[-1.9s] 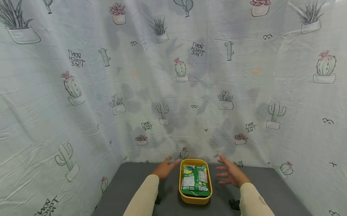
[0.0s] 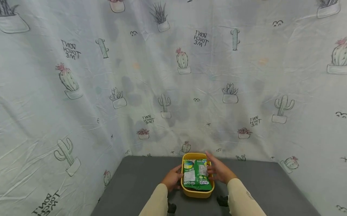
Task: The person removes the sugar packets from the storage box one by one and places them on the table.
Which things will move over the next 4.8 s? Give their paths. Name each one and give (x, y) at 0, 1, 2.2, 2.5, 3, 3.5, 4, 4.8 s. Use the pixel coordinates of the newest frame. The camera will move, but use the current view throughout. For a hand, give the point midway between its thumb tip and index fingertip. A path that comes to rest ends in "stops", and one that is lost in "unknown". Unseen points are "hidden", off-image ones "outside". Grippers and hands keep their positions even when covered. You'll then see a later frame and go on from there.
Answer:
green packet: (197, 175) (196, 173) (196, 174) (198, 173) (203, 170) (208, 166) (216, 165) (229, 166)
right hand: (205, 158) (201, 162) (202, 170) (202, 169) (208, 164) (214, 160) (223, 159) (238, 160)

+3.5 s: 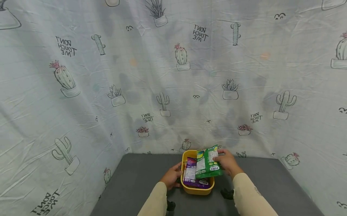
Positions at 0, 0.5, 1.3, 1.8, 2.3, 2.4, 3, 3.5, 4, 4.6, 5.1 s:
green packet: (208, 163) (216, 161) (229, 162) (233, 166) (235, 170) (236, 172) (236, 174) stops
right hand: (215, 156) (223, 156) (238, 156) (241, 160) (243, 165) (244, 166) (245, 170) (248, 173) (253, 174) (245, 167) (235, 165)

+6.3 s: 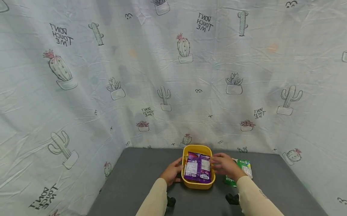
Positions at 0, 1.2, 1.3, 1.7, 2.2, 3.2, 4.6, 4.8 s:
right hand: (210, 158) (201, 158) (200, 158) (200, 157) (203, 156) (204, 158) stops

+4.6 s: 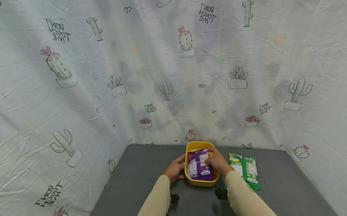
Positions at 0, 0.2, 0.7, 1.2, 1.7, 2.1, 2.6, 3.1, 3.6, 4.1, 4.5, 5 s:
purple packet: (200, 164) (200, 164) (201, 163) (203, 161) (209, 157) (213, 155) (221, 153) (228, 152) (238, 154) (240, 157) (241, 162) (242, 166)
right hand: (206, 158) (206, 157) (207, 155) (208, 153) (215, 153) (220, 151) (228, 148) (235, 148) (244, 150) (246, 153) (249, 158) (253, 164)

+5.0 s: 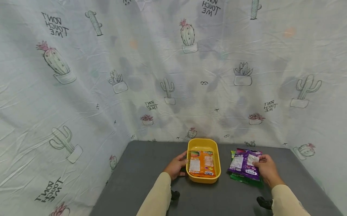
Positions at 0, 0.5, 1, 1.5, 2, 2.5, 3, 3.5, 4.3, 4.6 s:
right hand: (256, 162) (260, 165) (262, 159) (257, 153) (250, 147) (240, 147) (224, 145) (214, 146) (203, 153) (203, 154)

